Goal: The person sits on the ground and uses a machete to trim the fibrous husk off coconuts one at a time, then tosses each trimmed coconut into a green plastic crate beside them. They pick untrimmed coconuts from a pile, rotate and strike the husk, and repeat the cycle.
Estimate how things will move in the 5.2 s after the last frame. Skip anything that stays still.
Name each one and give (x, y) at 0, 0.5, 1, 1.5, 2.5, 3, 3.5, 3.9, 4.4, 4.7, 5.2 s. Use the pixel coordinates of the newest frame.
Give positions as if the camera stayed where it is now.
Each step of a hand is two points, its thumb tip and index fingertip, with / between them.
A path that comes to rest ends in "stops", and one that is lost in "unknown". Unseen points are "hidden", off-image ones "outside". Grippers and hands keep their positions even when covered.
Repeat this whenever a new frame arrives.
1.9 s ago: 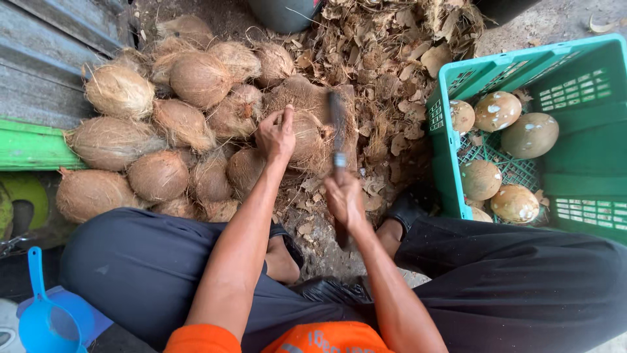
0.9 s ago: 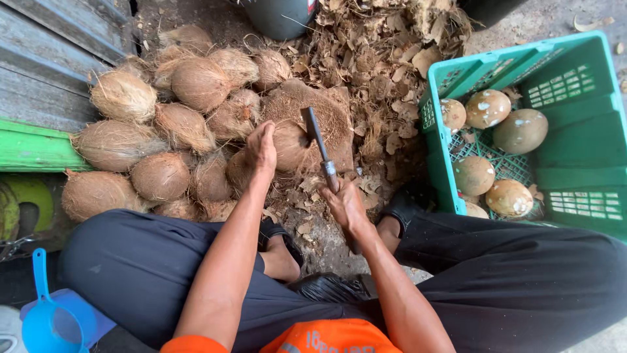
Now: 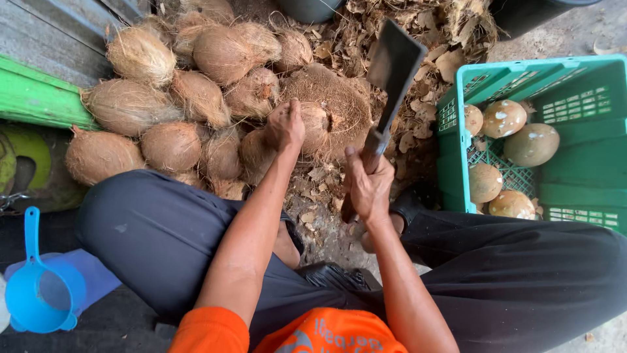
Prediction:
wooden-handled machete: (378, 137) (343, 148) (336, 150) (345, 155) (368, 142) (379, 139) (340, 152) (342, 151) (367, 146) (378, 138) (381, 140)
left hand: (291, 100)/(286, 105) (294, 102)/(297, 112) (297, 101)/(297, 114) (301, 105)/(300, 116) (296, 95)/(299, 113) (293, 95)/(296, 114) (295, 96)/(298, 112) (295, 101)/(297, 113) (309, 102)/(307, 103) (299, 96)/(303, 106) (292, 100)/(300, 113)
right hand: (351, 154)/(350, 171) (333, 168)/(335, 177) (334, 168)/(338, 177) (337, 173)/(341, 186) (343, 162)/(348, 180) (345, 155)/(345, 175) (326, 168)/(329, 177) (327, 171)/(328, 181) (347, 167)/(352, 163) (354, 163)/(358, 170) (353, 154)/(353, 173)

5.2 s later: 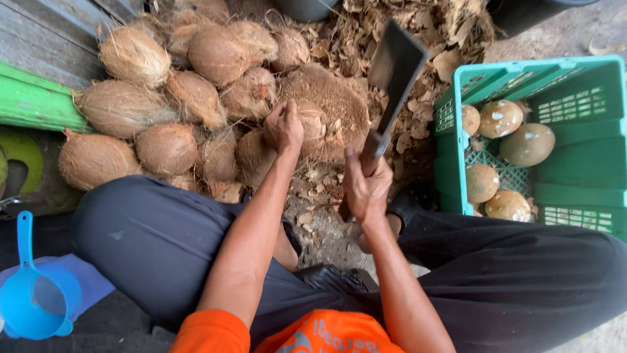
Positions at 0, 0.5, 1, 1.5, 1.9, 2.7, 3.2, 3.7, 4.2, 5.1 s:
wooden-handled machete: (378, 139) (343, 147) (350, 150) (349, 150) (351, 152) (353, 150) (366, 138) (359, 143) (348, 150) (383, 138)
left hand: (289, 99)/(297, 112) (295, 102)/(297, 113) (297, 104)/(298, 107) (313, 112)/(305, 101) (297, 100)/(293, 112) (315, 90)/(317, 92) (307, 92)/(310, 108) (308, 93)/(309, 109) (314, 110)/(301, 98) (298, 97)/(304, 115)
right hand: (350, 154)/(350, 173) (333, 172)/(330, 177) (338, 164)/(336, 169) (335, 171)/(337, 183) (337, 173)/(349, 184) (339, 167)/(346, 181) (346, 156)/(356, 174) (346, 153)/(351, 168) (335, 173)/(338, 182) (355, 154)/(358, 175)

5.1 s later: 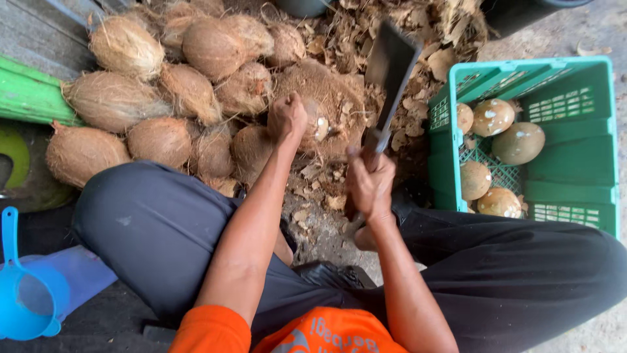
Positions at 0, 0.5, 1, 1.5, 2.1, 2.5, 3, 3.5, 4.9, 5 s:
wooden-handled machete: (378, 136) (345, 148) (358, 137) (346, 144) (350, 147) (344, 149) (352, 142) (375, 131) (347, 151) (341, 153)
left hand: (293, 95)/(299, 112) (297, 93)/(303, 109) (305, 91)/(300, 110) (309, 94)/(302, 115) (314, 93)/(307, 103) (305, 99)/(293, 108) (303, 93)/(296, 103) (302, 92)/(301, 110) (296, 96)/(293, 106) (293, 96)/(290, 103)
right hand: (350, 151)/(352, 173) (334, 167)/(341, 176) (340, 157)/(342, 164) (337, 167)/(343, 181) (333, 169)/(337, 179) (331, 173)/(340, 184) (338, 162)/(346, 179) (348, 153)/(350, 169) (327, 175)/(327, 181) (327, 172)/(335, 182)

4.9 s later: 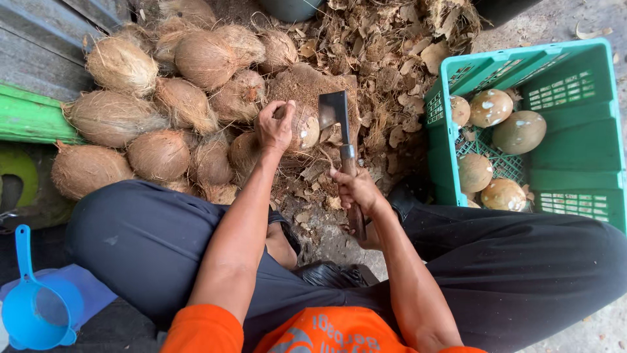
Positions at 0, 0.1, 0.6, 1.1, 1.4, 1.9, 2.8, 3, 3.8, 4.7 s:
wooden-handled machete: (347, 151) (341, 153) (345, 148) (354, 142) (344, 147) (347, 148) (340, 146) (359, 135) (343, 146) (356, 138)
left hand: (292, 100)/(290, 110) (289, 100)/(288, 107) (304, 111)/(289, 99) (300, 93)/(302, 109) (303, 93)/(303, 109) (303, 93)/(302, 106) (300, 96)/(300, 105) (302, 96)/(303, 114) stops
right hand: (327, 176)/(328, 183) (327, 173)/(336, 182) (334, 166)/(344, 176) (337, 161)/(345, 178) (333, 167)/(340, 179) (330, 163)/(338, 162) (332, 166)/(338, 171) (341, 159)/(343, 169) (332, 168)/(337, 185) (341, 156)/(348, 173)

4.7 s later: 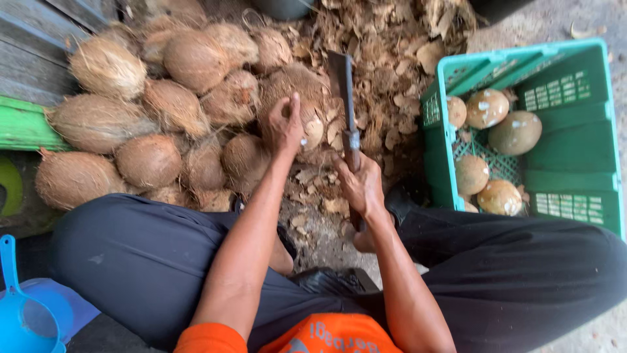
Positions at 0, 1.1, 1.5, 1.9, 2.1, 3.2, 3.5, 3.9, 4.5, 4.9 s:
wooden-handled machete: (352, 138) (351, 143) (345, 150) (344, 150) (356, 138) (360, 132) (346, 137) (328, 145) (329, 148) (330, 150)
partly trimmed coconut: (297, 126) (302, 124) (302, 121) (301, 123) (299, 122) (284, 126) stops
left hand: (295, 98)/(295, 113) (308, 106)/(287, 86) (310, 89)/(301, 96) (309, 91)/(299, 101) (305, 95)/(296, 103) (286, 96)/(281, 114) (282, 96)/(282, 111) (279, 95)/(279, 112) (282, 101)/(280, 118) (283, 107)/(283, 115)
right hand: (336, 157)/(344, 174) (338, 163)/(343, 178) (330, 167)/(333, 178) (328, 167)/(334, 182) (338, 155)/(341, 170) (340, 154)/(343, 160) (331, 158)/(337, 170) (317, 164)/(322, 177) stops

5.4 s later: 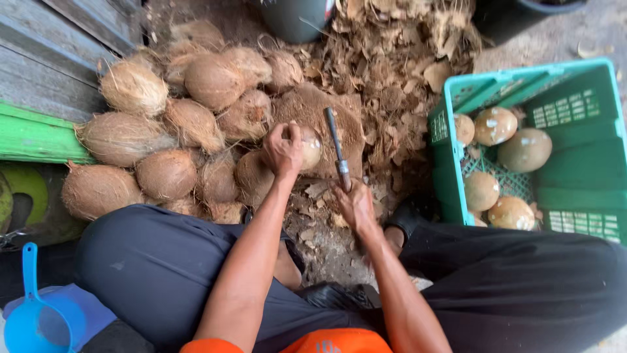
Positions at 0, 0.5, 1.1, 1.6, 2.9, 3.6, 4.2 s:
wooden-handled machete: (342, 166) (350, 156) (340, 168) (352, 158) (339, 163) (338, 163) (334, 166)
left hand: (292, 120)/(294, 132) (295, 119)/(291, 129) (292, 119)/(292, 133) (316, 129)/(294, 116) (299, 115)/(291, 119) (300, 110)/(294, 116) (291, 114)/(288, 123)

